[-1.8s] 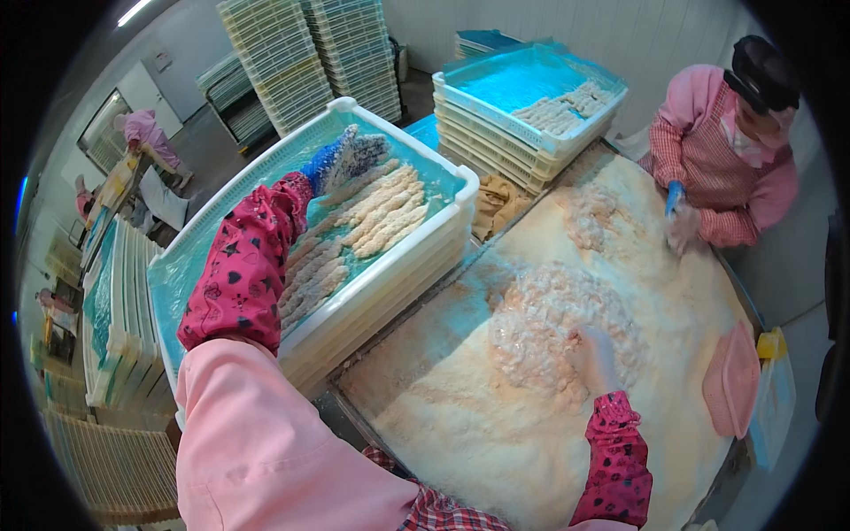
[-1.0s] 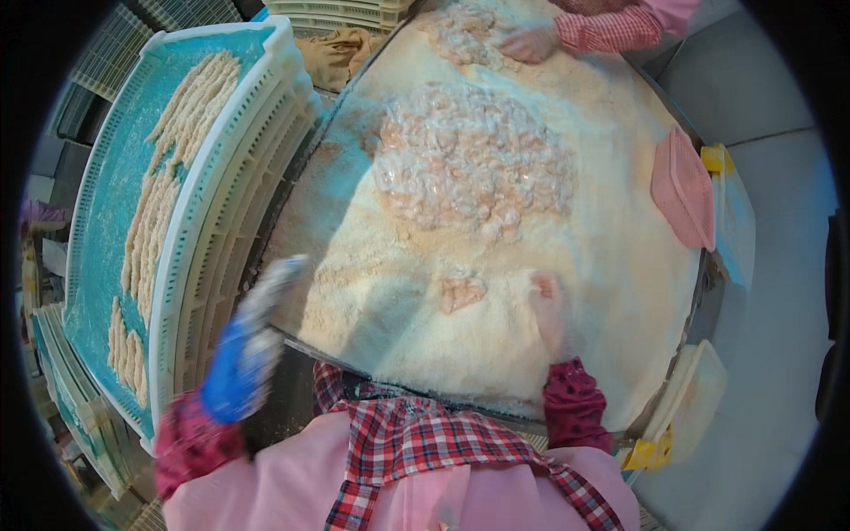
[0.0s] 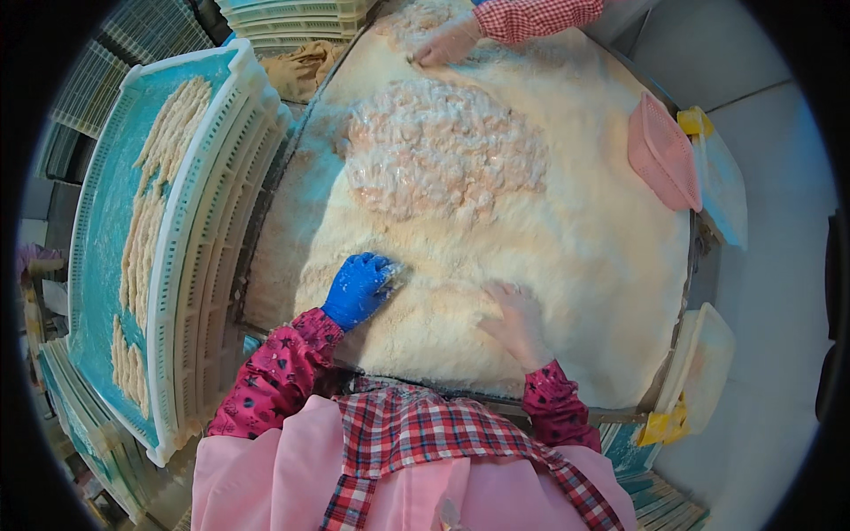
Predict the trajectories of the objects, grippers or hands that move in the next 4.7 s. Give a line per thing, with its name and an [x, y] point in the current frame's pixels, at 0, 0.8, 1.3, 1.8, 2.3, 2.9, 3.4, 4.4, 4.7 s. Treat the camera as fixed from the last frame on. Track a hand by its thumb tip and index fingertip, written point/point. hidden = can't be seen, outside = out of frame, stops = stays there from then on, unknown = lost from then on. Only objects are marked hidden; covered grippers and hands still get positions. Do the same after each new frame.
long chicken strip: hidden [439, 297] [422, 275] [103, 212] [146, 214] hidden hidden hidden hidden
long chicken strip: hidden hidden hidden hidden [510, 136] [458, 277] [488, 300] hidden hidden
left hand: [398, 288]/[408, 264] [433, 282]/[448, 260] [411, 265]/[431, 249] [80, 213]/[91, 178] [130, 182]/[146, 168] [115, 305]/[128, 252] [472, 308]/[492, 294] [390, 253]/[397, 232] [402, 278]/[401, 236]
right hand: [485, 319]/[490, 282] [448, 284]/[446, 243] [426, 243]/[442, 189] [509, 146]/[514, 135] [504, 147]/[509, 135] [510, 266]/[506, 250] [515, 216]/[522, 203] [581, 252]/[584, 235] [541, 306]/[546, 273]

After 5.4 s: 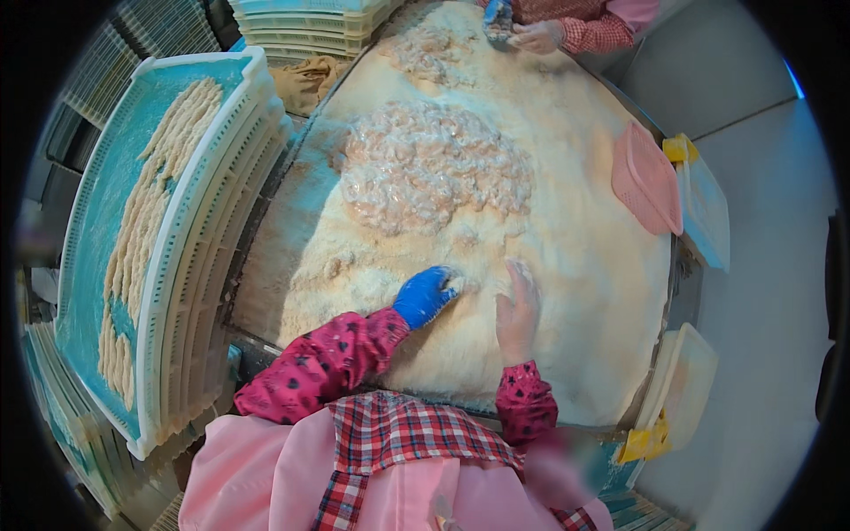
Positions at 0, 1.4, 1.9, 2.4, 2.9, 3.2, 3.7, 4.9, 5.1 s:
long chicken strip: [454, 283] [130, 232] hidden hidden hidden hidden hidden hidden hidden
short chicken strip: hidden hidden hidden [398, 261] [392, 273] [374, 261] [421, 261] [414, 272] [425, 278]
left hand: [452, 296]/[459, 276] [121, 188]/[134, 185] [77, 310]/[81, 281] [381, 286]/[398, 254] [389, 288]/[390, 268] [380, 268]/[382, 257] [405, 261]/[420, 237] [418, 329]/[427, 261] [435, 320]/[423, 231]
right hand: [511, 295]/[519, 267] [372, 274]/[365, 259] [513, 264]/[518, 252] [501, 274]/[505, 259] [471, 298]/[473, 274] [484, 288]/[484, 269] [424, 299]/[428, 268] [403, 329]/[424, 256] [426, 326]/[441, 250]

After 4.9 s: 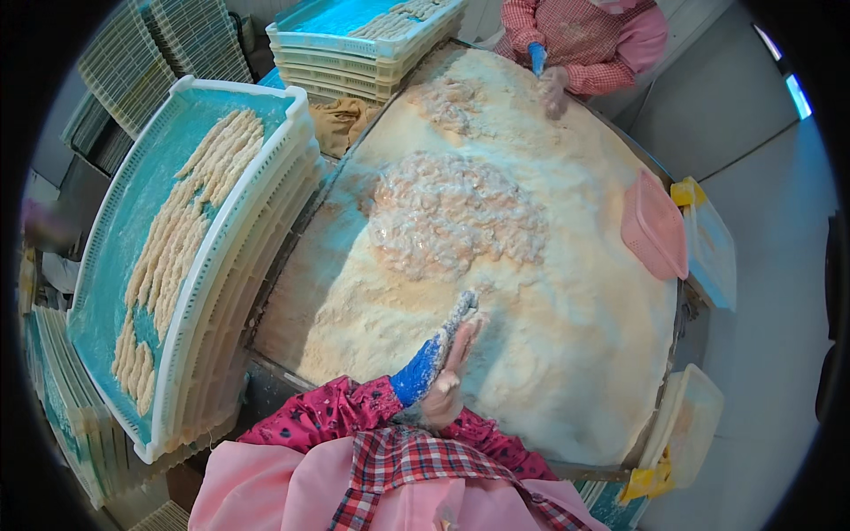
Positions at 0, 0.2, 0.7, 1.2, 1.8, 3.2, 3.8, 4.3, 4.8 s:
short chicken strip: [453, 335] [462, 341] [284, 359] [116, 336] hidden [105, 346] hidden hidden hidden
short chicken strip: hidden hidden [295, 330] [109, 323] hidden [98, 340] hidden hidden hidden
long chicken strip: hidden hidden hidden [525, 211] hidden [313, 283] [148, 253] hidden hidden
small chicken piece: hidden hidden hidden hidden hidden hidden hidden [542, 211] [443, 342]
left hand: [447, 383]/[462, 324] [465, 378]/[463, 298] [270, 309]/[312, 296] [90, 299]/[119, 294] [358, 403]/[351, 332] [287, 259]/[328, 245] [158, 193]/[168, 189] [156, 301]/[153, 281] [421, 369]/[437, 334]
right hand: [436, 382]/[460, 320] [457, 381]/[477, 317] [501, 206]/[500, 204] [522, 218]/[524, 213] [485, 373]/[489, 330] [510, 208]/[514, 203] [518, 215]/[518, 206] [529, 218]/[533, 210] [459, 363]/[464, 329]

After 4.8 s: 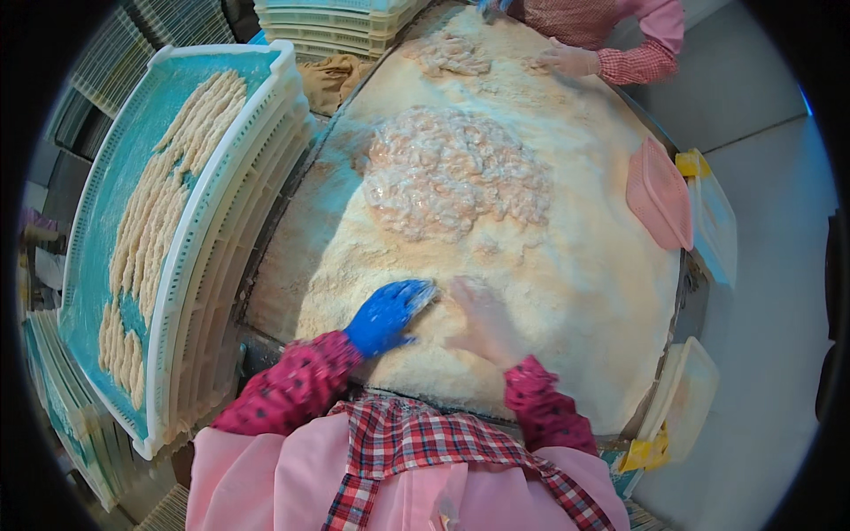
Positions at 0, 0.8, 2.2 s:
small chicken piece: [440, 299] [416, 274] [427, 290]
left hand: [418, 328]/[434, 290] [412, 280]/[430, 271] [406, 267]/[427, 257]
right hand: [457, 321]/[462, 285] [505, 318]/[501, 303] [486, 305]/[489, 287]

